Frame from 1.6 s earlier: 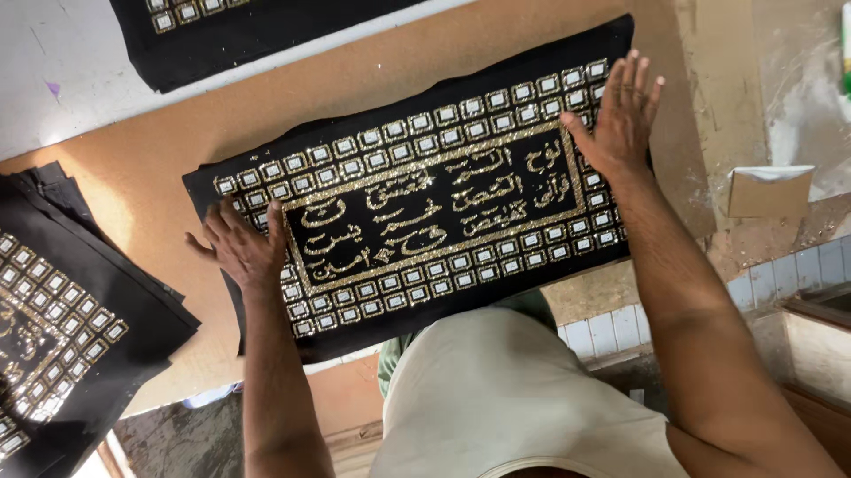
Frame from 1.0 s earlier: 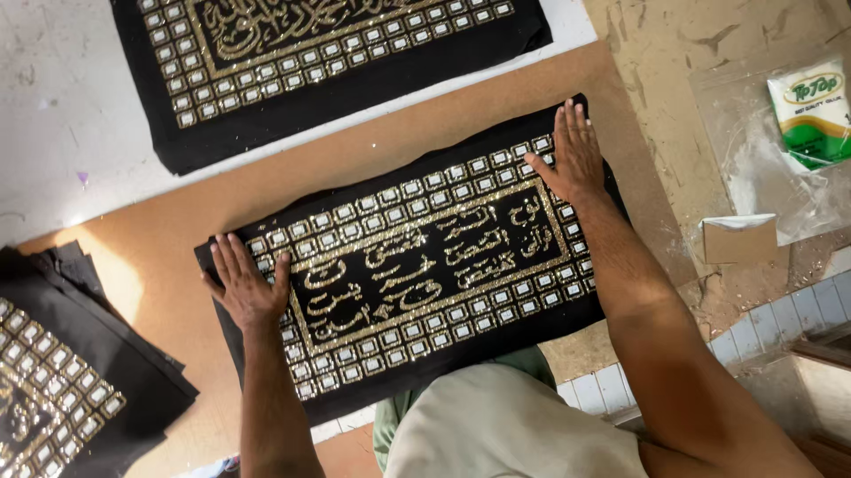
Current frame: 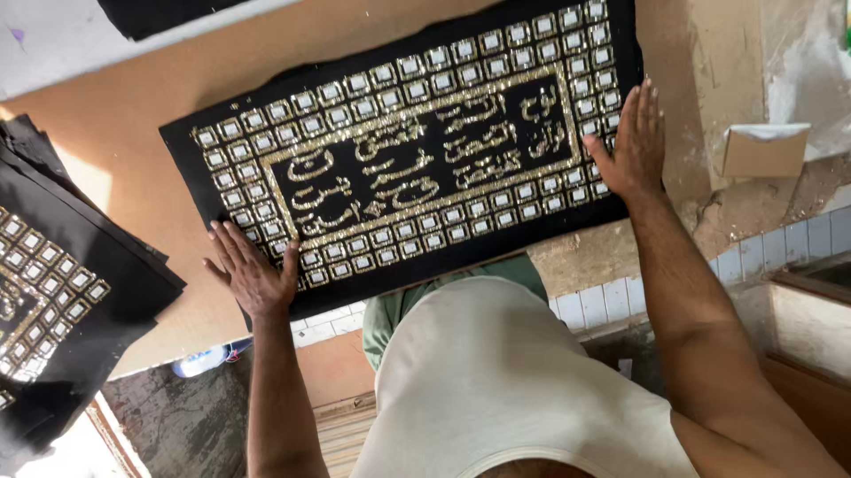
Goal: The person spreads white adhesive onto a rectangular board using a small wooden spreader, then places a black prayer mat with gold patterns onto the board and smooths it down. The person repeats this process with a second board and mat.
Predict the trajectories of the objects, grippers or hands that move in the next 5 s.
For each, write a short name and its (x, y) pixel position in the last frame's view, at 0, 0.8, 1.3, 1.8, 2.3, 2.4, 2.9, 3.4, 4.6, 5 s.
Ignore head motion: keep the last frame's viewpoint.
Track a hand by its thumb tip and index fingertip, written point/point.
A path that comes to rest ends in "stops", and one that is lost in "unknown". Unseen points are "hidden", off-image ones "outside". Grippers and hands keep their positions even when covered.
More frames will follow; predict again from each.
black prayer mat with gold calligraphy, on backing board: (420, 155) (420, 155) (420, 155) (420, 155) (419, 166) (423, 171) (377, 78) outside outside outside
left hand: (292, 241)/(224, 225) (494, 291)/(460, 240) (394, 314)/(332, 281) (309, 336)/(316, 315) (287, 344)/(293, 320) (259, 351)/(266, 332) outside outside outside (526, 20)/(499, 14)
right hand: (586, 137)/(639, 88) (524, 264)/(509, 229) (623, 209)/(620, 187) (654, 228)/(693, 181) (668, 205)/(666, 197) (686, 203)/(682, 194) (832, 17)/outside outside outside (769, 159)/(794, 171)

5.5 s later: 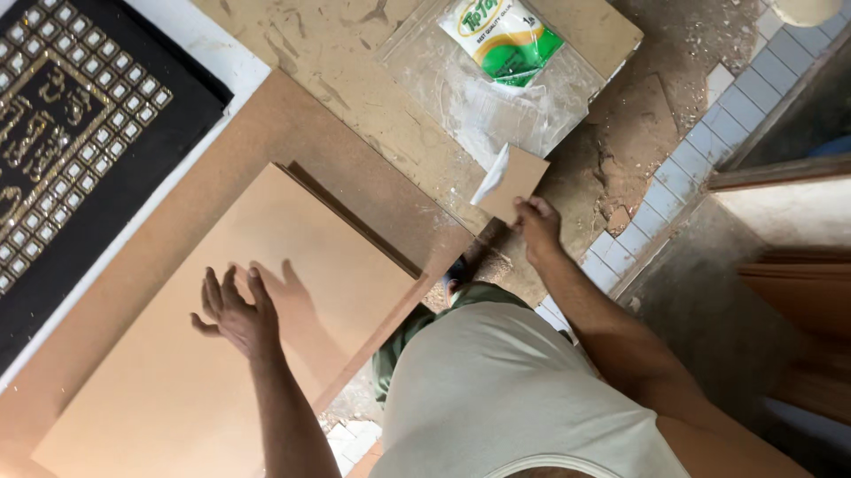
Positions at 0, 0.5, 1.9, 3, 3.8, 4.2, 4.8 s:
small wooden spreader: (511, 185) (582, 99) (510, 71) (512, 139) (361, 289) (326, 398) (267, 411)
left hand: (251, 270)/(233, 269) (286, 274)/(278, 270) (540, 10)/(496, 18) (273, 205)/(270, 205) outside outside outside
right hand: (519, 196)/(521, 195) (574, 125)/(584, 101) (531, 74)/(520, 65) (538, 145)/(520, 132) (367, 316)/(362, 301) (342, 407)/(311, 412) (279, 455)/(265, 444)

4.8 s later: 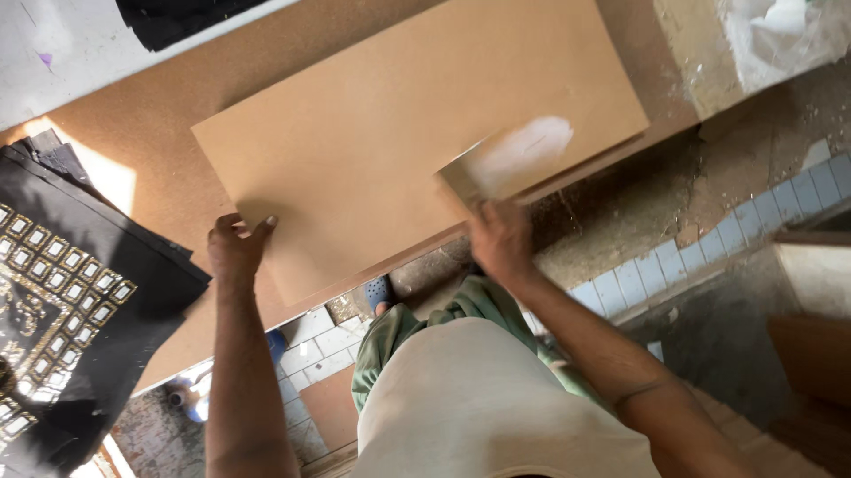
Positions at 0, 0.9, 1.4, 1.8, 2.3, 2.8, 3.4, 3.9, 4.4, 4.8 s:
small wooden spreader: (465, 183) (376, 209) (310, 244) (316, 277) (549, 256) (732, 187) (694, 182) (519, 186) (558, 163) (476, 194)
rectangular brown board: (419, 133) (419, 133) (419, 133) (419, 133) (423, 135) (355, 69) (417, 73) (423, 99) (414, 115) (414, 115)
left hand: (273, 221)/(240, 219) (255, 216)/(244, 221) (256, 215)/(245, 222) (252, 215)/(244, 221) (214, 184)/(221, 182) (248, 237)/(238, 213) (493, 244)/(497, 246) (379, 199)/(364, 158) stops
right hand: (478, 222)/(476, 201) (390, 250)/(383, 234) (327, 272)/(322, 262) (336, 298)/(335, 287) (549, 278)/(553, 261) (727, 216)/(732, 188) (699, 205)/(694, 183) (543, 210)/(531, 188) (549, 204)/(547, 193) (477, 227)/(480, 228)

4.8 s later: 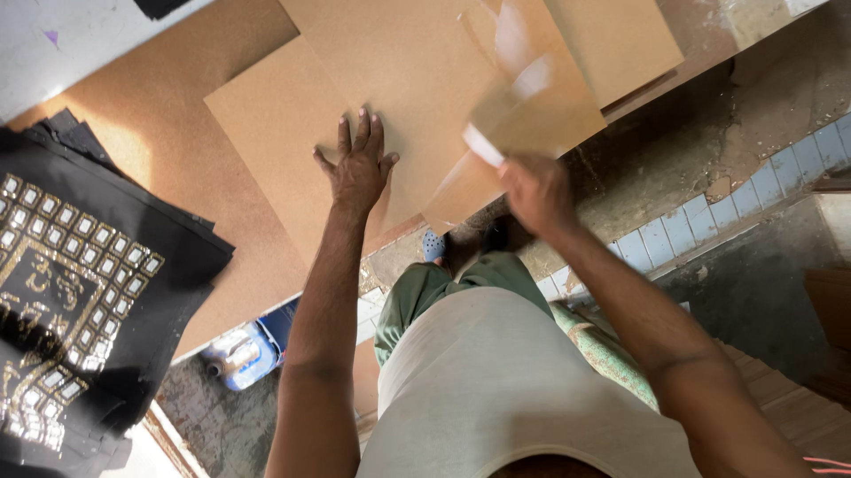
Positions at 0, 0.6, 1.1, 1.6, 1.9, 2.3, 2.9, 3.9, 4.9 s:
small wooden spreader: (495, 143) (566, 184) (759, 173) (696, 9) (679, 17) (660, 11) (669, 27) (402, 155) (348, 206)
rectangular brown board: (425, 66) (454, 77) (498, 111) (454, 54) (442, 64) (438, 85) stops
left hand: (396, 159)/(376, 119) (411, 166)/(408, 132) (413, 209)/(354, 155) (364, 255)/(304, 213) (353, 262)/(293, 233) (349, 262)/(276, 237) (349, 263)/(279, 236) (308, 252)/(293, 239) (308, 252)/(292, 239)
right hand: (496, 179)/(500, 180) (575, 207)/(569, 193) (761, 195)/(752, 177) (715, 28)/(706, 15) (694, 31)/(686, 19) (677, 49)/(675, 32) (666, 69)/(664, 54) (434, 174)/(428, 173) (385, 210)/(380, 202)

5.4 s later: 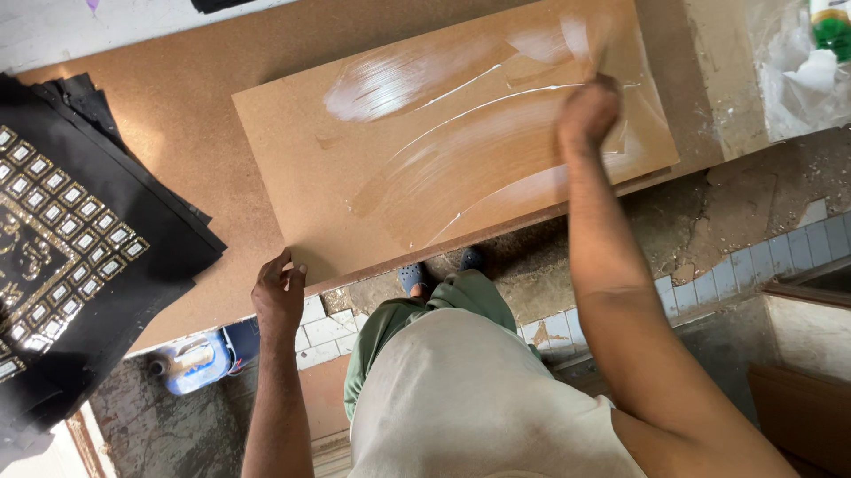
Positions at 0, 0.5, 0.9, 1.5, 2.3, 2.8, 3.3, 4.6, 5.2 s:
small wooden spreader: (602, 64) (378, 211) (518, 61) (450, 217) (356, 286) (292, 290) (299, 278) (336, 278) (535, 295)
left hand: (300, 268)/(286, 251) (301, 268)/(286, 252) (300, 269)/(286, 252) (300, 266)/(285, 251) (277, 203)/(272, 204) (276, 204)/(272, 206) (275, 204)/(270, 207) (278, 205)/(273, 206) (258, 164)/(269, 170)
right hand: (577, 87)/(578, 88) (411, 223)/(411, 214) (516, 89)/(517, 85) (470, 232)/(462, 222) (380, 301)/(360, 288) (321, 315)/(324, 312) (317, 295)/(308, 276) (364, 306)/(362, 298) (525, 319)/(524, 311)

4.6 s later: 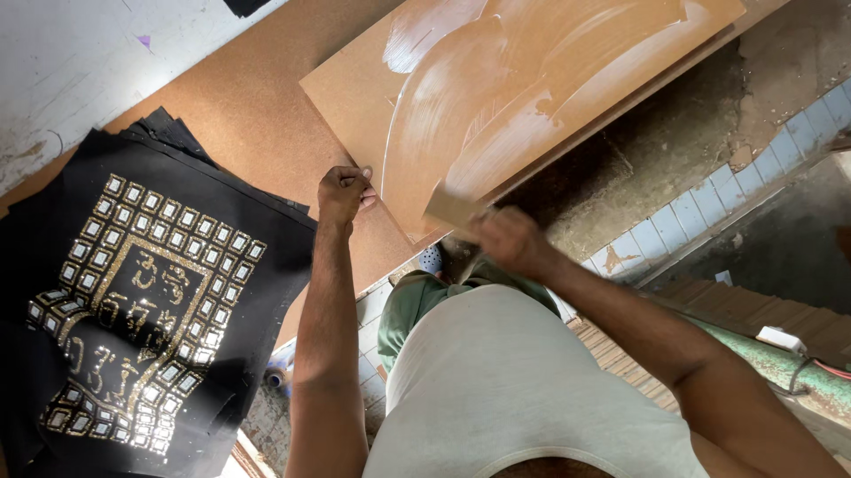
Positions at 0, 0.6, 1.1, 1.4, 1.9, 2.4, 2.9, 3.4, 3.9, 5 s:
small wooden spreader: (455, 212) (657, 166) (823, 89) outside (712, 79) (619, 178) (554, 188) (530, 205) (700, 158) outside
rectangular brown board: (512, 73) (511, 59) outside outside (557, 37) (557, 37) (557, 37) (557, 37) (568, 37) (545, 34)
left hand: (369, 170)/(363, 175) (354, 125)/(359, 134) (437, 94)/(427, 80) (564, 140)/(550, 139) (560, 147)/(551, 145) (507, 158)/(500, 134) (498, 160)/(502, 134) (498, 158)/(504, 135) (592, 203)/(615, 172) (458, 209)/(394, 193)
right hand: (489, 230)/(485, 223) (654, 192)/(647, 188) (815, 115)/(811, 103) outside/(849, 54) (731, 100)/(721, 94) (647, 180)/(635, 168) (591, 197)/(591, 194) (565, 218)/(559, 207) (712, 176)/(692, 169) outside

